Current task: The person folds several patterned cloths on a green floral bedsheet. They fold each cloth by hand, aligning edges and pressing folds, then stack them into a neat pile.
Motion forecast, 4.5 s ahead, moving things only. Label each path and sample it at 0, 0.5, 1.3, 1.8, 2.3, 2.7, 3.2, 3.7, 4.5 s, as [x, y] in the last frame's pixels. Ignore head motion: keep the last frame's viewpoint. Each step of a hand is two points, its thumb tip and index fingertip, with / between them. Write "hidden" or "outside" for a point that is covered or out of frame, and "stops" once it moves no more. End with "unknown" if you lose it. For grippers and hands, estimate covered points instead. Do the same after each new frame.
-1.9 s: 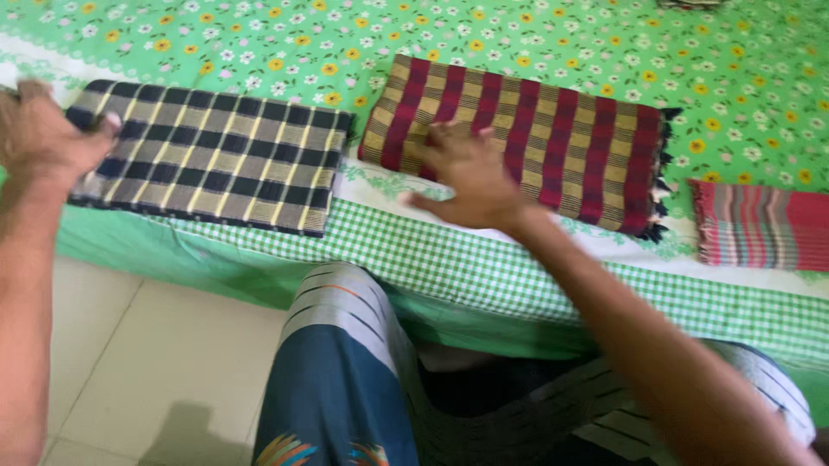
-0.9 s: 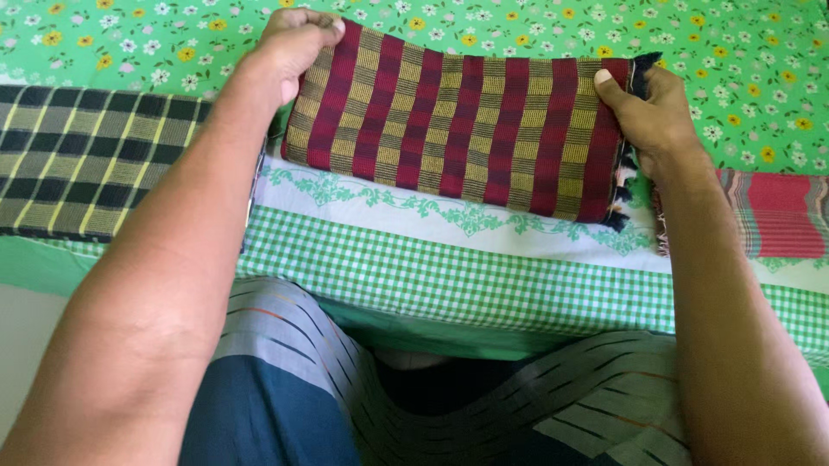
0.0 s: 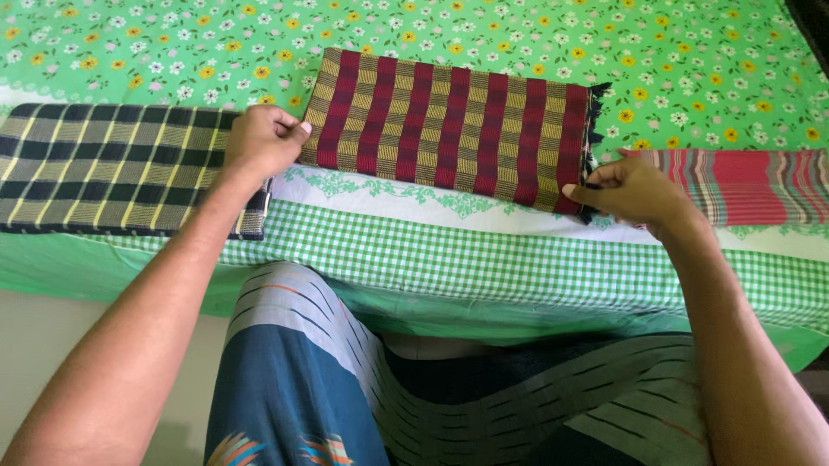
maroon and tan checked cloth: [447, 129] [452, 146] [453, 154] [450, 153] [435, 197] stops
black and grey checked cloth: [123, 168] [123, 168] [123, 168] [123, 168] [123, 168] [123, 168] [123, 168] [123, 168] [156, 208]
left hand: [310, 126]/[300, 134] [318, 120]/[291, 96] [359, 82]/[347, 84] [345, 85]/[334, 94] [366, 91]/[363, 83] [410, 148]/[402, 109] [406, 163]/[385, 109] [407, 176]/[392, 127] [73, 204]/[40, 231]
right hand: [567, 193]/[589, 206] [592, 152]/[622, 150] [569, 112]/[577, 122] [569, 134]/[594, 164] [552, 126]/[568, 110] [495, 150]/[529, 111] [563, 135]/[574, 109] [495, 146]/[518, 108] [229, 184]/[285, 173]

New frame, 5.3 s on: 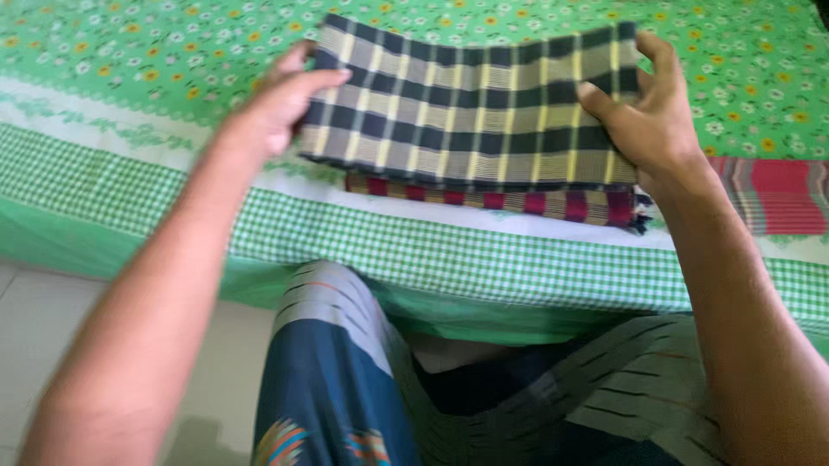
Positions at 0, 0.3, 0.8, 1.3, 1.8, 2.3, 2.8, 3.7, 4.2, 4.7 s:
black and grey checked cloth: [473, 113] [494, 138] [493, 143] stops
pink striped cloth: [777, 195] [777, 195] [777, 195] [777, 195] [777, 195] [777, 195] [777, 195] [791, 188] [765, 196] outside
left hand: [344, 79]/[333, 50] [394, 104]/[391, 102] [394, 116]/[386, 110] [398, 144]/[377, 143] [387, 174]/[366, 149] [483, 120]/[481, 89] [454, 119]/[438, 84] [498, 93]/[486, 34] [547, 139]/[543, 91] [588, 163]/[587, 135]
right hand: [582, 94]/[637, 40] [600, 134]/[633, 119] [582, 131]/[616, 120] [584, 155]/[628, 139] [586, 193]/[627, 154] [501, 129]/[518, 90] [515, 129]/[539, 95] [658, 202]/[714, 173] [771, 167]/[798, 181] [740, 135]/[707, 168]

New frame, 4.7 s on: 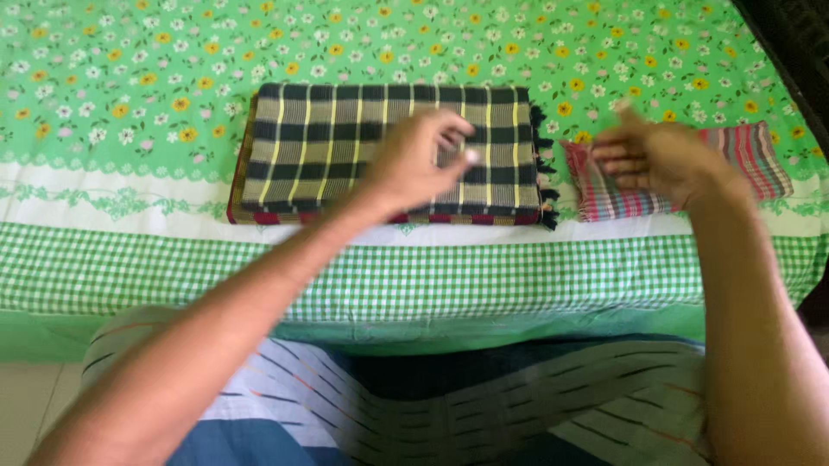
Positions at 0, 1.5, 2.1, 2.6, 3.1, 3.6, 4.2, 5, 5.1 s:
black and grey checked cloth: [363, 149] [363, 149] [363, 149] [363, 149] [363, 149] [363, 149] [363, 149] [376, 177] [381, 172]
pink striped cloth: [732, 158] [427, 108] [375, 145] [372, 163] [372, 163] [372, 163] [372, 163] [386, 142] [390, 138]
left hand: [481, 163]/[477, 134] [344, 53]/[328, 45] [292, 117]/[276, 100] [382, 154]/[375, 125] [387, 175]/[365, 128] [354, 143]/[332, 114] [335, 132]/[262, 120] [326, 153]/[284, 166] [329, 151]/[290, 161]
right hand: [624, 112]/[603, 148] [544, 86]/[547, 59] [480, 131]/[494, 101] [383, 155]/[395, 116] [414, 176]/[452, 122] [439, 155]/[477, 113] [448, 150]/[528, 109] [451, 152]/[504, 160] [453, 151]/[501, 161]

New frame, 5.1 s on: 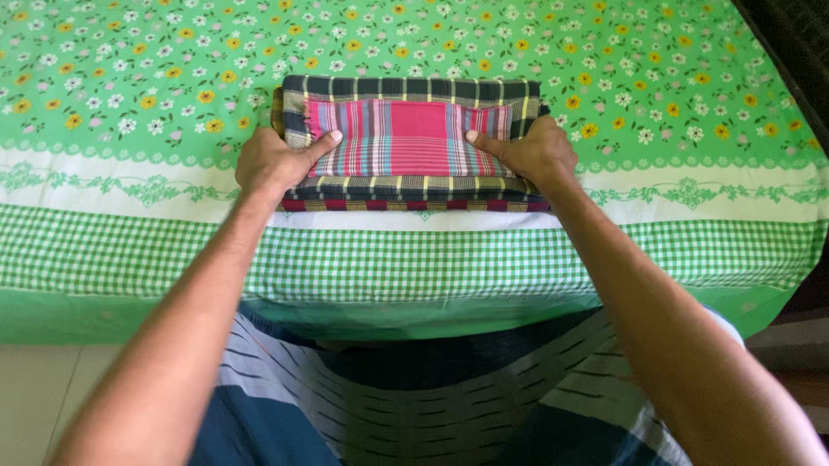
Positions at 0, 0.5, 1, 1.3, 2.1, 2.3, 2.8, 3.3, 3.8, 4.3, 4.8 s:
maroon and tan checked cloth: [411, 206] outside outside outside outside stops
black and grey checked cloth: [411, 188] [469, 136] outside outside outside stops
pink striped cloth: [411, 137] [485, 91] outside outside outside stops
left hand: [337, 143]/[294, 154] [376, 71]/[363, 56] outside outside outside outside outside [542, 15]/outside [524, 33]/[465, 1] [518, 36]/[461, 4] [449, 14]/[444, 18]
right hand: [472, 142]/[522, 152] [543, 167]/[549, 164] [725, 101]/[717, 115] [756, 71]/[751, 90] [816, 7]/outside outside [695, 36]/[746, 19] outside outside outside outside

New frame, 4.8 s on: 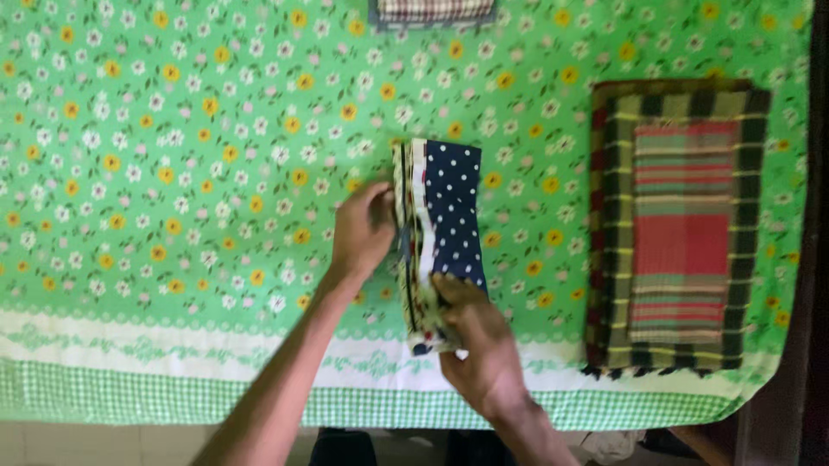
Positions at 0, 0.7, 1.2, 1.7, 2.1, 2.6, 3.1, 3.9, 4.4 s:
navy polka dot cloth: [440, 233] [431, 274] [431, 274] [431, 274] [439, 278] [460, 268] [381, 263] [273, 279] [282, 265]
white and maroon plaid cloth: [434, 9] [434, 9] [434, 9] [434, 9] [434, 9] [434, 9] [434, 9] [434, 9] outside
left hand: [394, 198]/[393, 180] [456, 230]/[477, 200] [463, 226]/[484, 193] [468, 228]/[486, 191] [410, 227]/[373, 208] [439, 208]/[434, 201] [364, 202]/[349, 192] [264, 215]/[261, 228] [278, 209]/[267, 233]
right hand: [446, 339]/[446, 314] [412, 275]/[449, 242] [390, 290]/[438, 262] [388, 350]/[425, 312] [454, 341]/[483, 317] [470, 331]/[476, 326] [394, 336]/[402, 308] [471, 1]/[465, 35] outside

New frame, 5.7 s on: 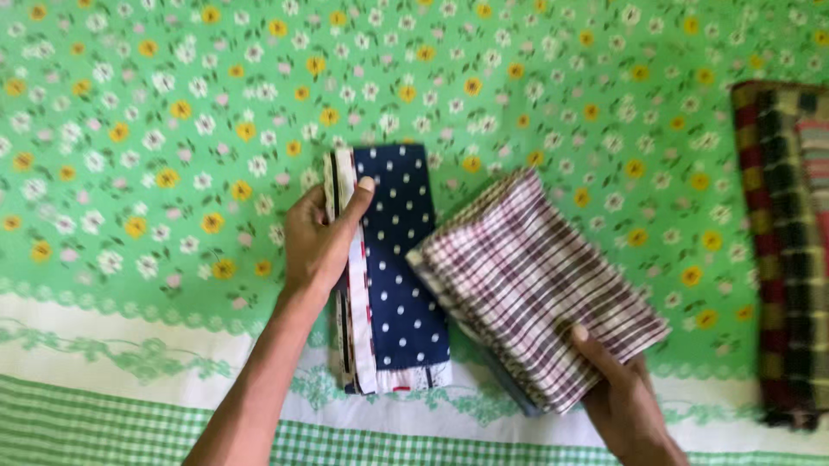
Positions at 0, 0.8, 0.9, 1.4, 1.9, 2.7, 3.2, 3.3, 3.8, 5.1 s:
navy polka dot cloth: [389, 265] [408, 355] [403, 365] [337, 460] stops
white and maroon plaid cloth: [541, 287] [525, 340] [532, 338] [498, 358] [499, 364] [495, 370] [503, 359] [503, 356] [493, 343] [335, 353]
blue-grey leaf print cloth: [516, 392] outside outside outside outside stops
left hand: [366, 190]/[353, 210] [399, 314]/[366, 278] [389, 322]/[356, 281] [300, 352]/[248, 358] [487, 346]/[504, 310] [523, 446]/[518, 396] [451, 350]/[440, 304] [450, 344]/[435, 297] [426, 306]/[403, 274] [283, 305]/[270, 273]
right hand: [581, 337]/[583, 310] [563, 370]/[575, 337] [570, 373]/[580, 340] [549, 386]/[540, 354] [509, 375]/[547, 331] [556, 369]/[575, 352] [557, 369]/[553, 358] [555, 370]/[547, 353] [547, 374]/[528, 357] [366, 421]/[363, 371]

